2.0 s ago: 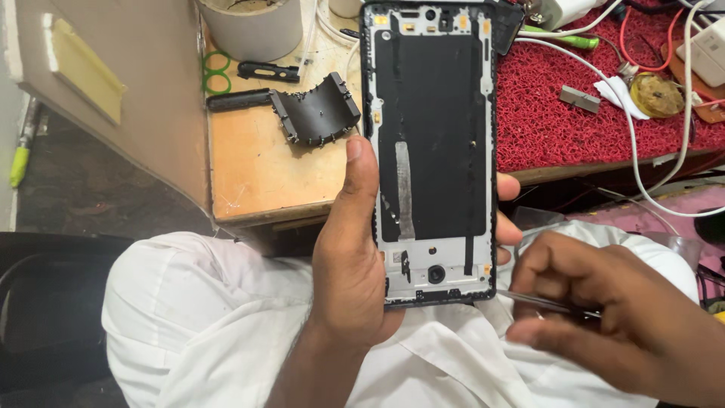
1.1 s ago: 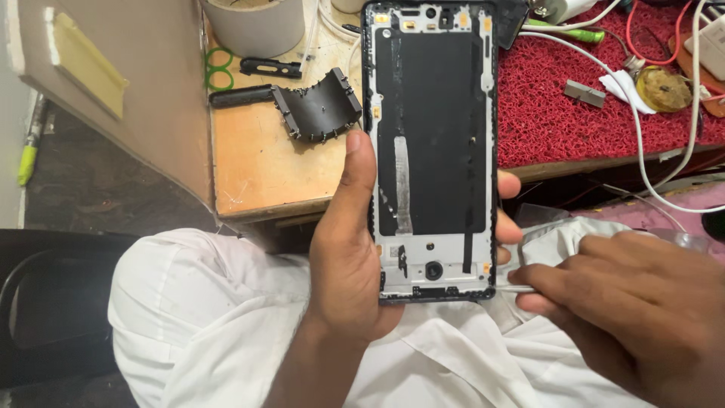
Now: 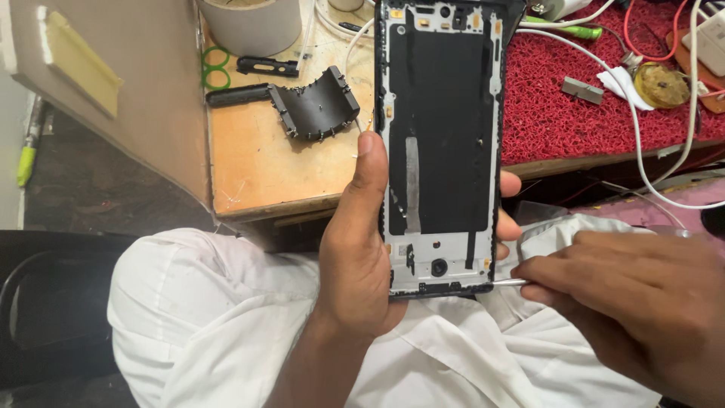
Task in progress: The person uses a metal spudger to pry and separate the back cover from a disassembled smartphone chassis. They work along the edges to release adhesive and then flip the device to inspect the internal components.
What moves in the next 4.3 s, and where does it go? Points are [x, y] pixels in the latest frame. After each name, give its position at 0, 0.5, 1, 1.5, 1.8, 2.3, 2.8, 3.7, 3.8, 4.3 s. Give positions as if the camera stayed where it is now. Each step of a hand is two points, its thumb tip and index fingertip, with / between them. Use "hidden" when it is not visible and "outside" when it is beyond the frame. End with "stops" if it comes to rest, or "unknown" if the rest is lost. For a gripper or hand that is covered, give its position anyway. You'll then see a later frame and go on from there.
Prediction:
thin metal spudger: [517, 281] [513, 275] [538, 282] [525, 267] [531, 266] [535, 265] [536, 270] [544, 280] [531, 270] [544, 279]
left hand: [360, 138]/[478, 179] [364, 143]/[483, 174] [361, 147]/[484, 160] [352, 147]/[492, 161] [355, 147]/[491, 166] [350, 147]/[491, 159] [356, 147]/[491, 166] [359, 152]/[490, 159] [362, 149]/[492, 168] [370, 149]/[504, 168]
right hand: [538, 305]/[524, 270] [543, 297]/[527, 262] [523, 301]/[525, 270] [531, 288]/[533, 256] [548, 283]/[544, 247] [545, 277]/[555, 247] [549, 287]/[553, 254] [532, 297]/[537, 265] [537, 295]/[536, 260] [536, 300]/[532, 265]

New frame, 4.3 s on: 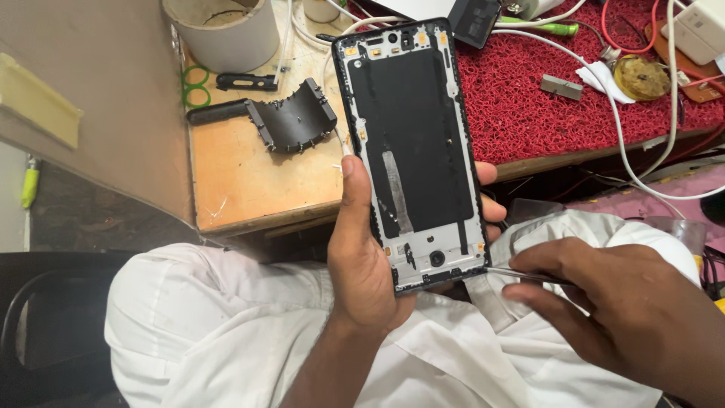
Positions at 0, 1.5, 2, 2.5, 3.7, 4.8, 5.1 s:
black smartphone chassis: [415, 154] [414, 157] [419, 159] [425, 159] [432, 160] [439, 162] [441, 162]
thin metal spudger: [531, 277] [497, 266] [502, 270] [505, 272] [512, 266] [520, 270] [515, 264]
left hand: [338, 159]/[472, 170] [342, 160]/[465, 167] [348, 155]/[473, 171] [356, 160]/[475, 167] [366, 161]/[482, 174] [372, 164]/[492, 181] [375, 163]/[493, 181]
right hand: [524, 298]/[518, 263] [511, 289]/[512, 262] [512, 289]/[517, 269] [510, 294]/[514, 269] [517, 284]/[522, 263] [523, 287]/[525, 261] [524, 283]/[523, 254]

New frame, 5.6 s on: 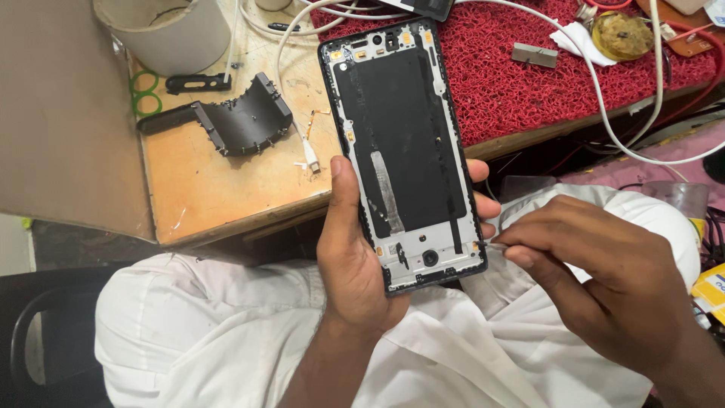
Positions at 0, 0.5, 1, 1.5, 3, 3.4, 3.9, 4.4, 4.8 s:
black smartphone chassis: [404, 154] [422, 157] [434, 166] [437, 173] [442, 180] [437, 175] stops
thin metal spudger: [500, 246] [508, 242] [516, 254] [513, 257] [534, 262] [509, 251] [512, 247] [511, 250] [506, 247]
left hand: [328, 160]/[457, 167] [385, 160]/[462, 154] [399, 166]/[470, 157] [398, 168]/[465, 163] [402, 169]/[472, 169] [399, 168]/[469, 167] stops
right hand: [509, 259]/[509, 241] [524, 261]/[514, 234] [529, 267]/[528, 242] [531, 272]/[533, 243] [520, 281]/[519, 247] [523, 265]/[522, 244] [523, 259]/[531, 234] [515, 265]/[525, 238] [518, 259]/[514, 234]

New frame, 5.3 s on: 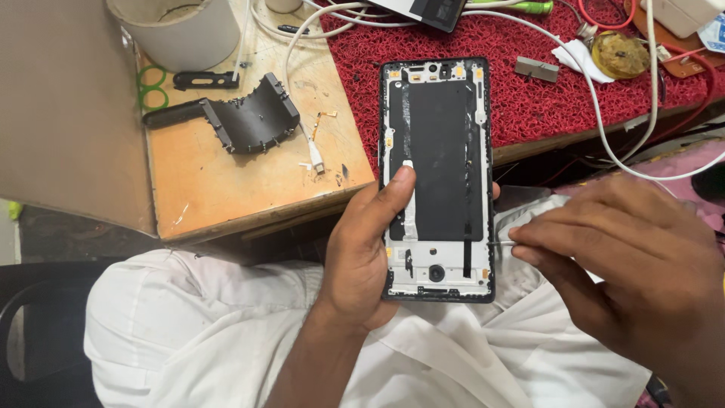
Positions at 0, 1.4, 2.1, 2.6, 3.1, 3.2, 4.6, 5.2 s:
thin metal spudger: [506, 244] [502, 246] [517, 256] [520, 254] [502, 239] [523, 249] [506, 240] [511, 243]
left hand: [400, 168]/[466, 171] [401, 170]/[466, 173] [402, 172]/[469, 178] [397, 171]/[462, 175] [396, 169]/[450, 175] [397, 170]/[445, 173] [395, 173]/[436, 177] [392, 171]/[432, 174]
right hand: [520, 255]/[527, 233] [511, 258]/[521, 231] [517, 273]/[518, 242] [512, 276]/[517, 233] [520, 263]/[511, 229] [517, 273]/[519, 236] [511, 255]/[521, 232] [506, 255]/[510, 227]

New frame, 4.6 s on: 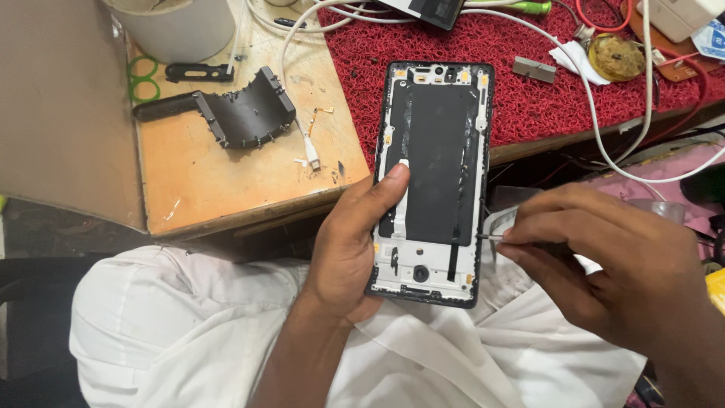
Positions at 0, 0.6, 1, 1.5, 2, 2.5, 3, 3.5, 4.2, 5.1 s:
thin metal spudger: [504, 239] [509, 242] [495, 224] [498, 228] [497, 230] [501, 236] [514, 245] [520, 242] [517, 241] [495, 219]
right hand: [508, 254]/[519, 232] [503, 254]/[508, 226] [510, 242]/[502, 209] [510, 238]/[513, 224] [511, 238]/[513, 219] [512, 249]/[516, 224] [509, 256]/[514, 236] [506, 257]/[518, 228] [512, 253]/[523, 227] [513, 232]/[518, 209]

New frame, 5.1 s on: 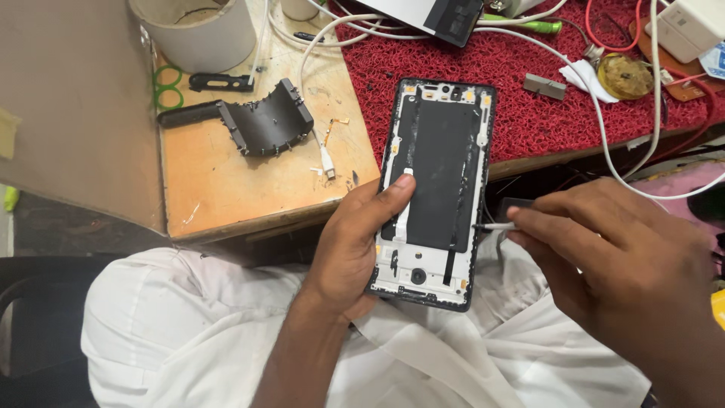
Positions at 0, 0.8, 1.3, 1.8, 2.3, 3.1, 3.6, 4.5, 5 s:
black smartphone chassis: [434, 194] [436, 196] [467, 267] [447, 208] [424, 140] [418, 187] [419, 188] stops
thin metal spudger: [502, 227] [503, 232] hidden hidden hidden [491, 210] [484, 214] [512, 221] [488, 202]
left hand: [400, 179]/[439, 182] [402, 181]/[441, 187] [403, 194]/[426, 187] unknown
right hand: [519, 240]/[525, 218] [520, 256]/[520, 220] [500, 216]/[503, 189] unknown

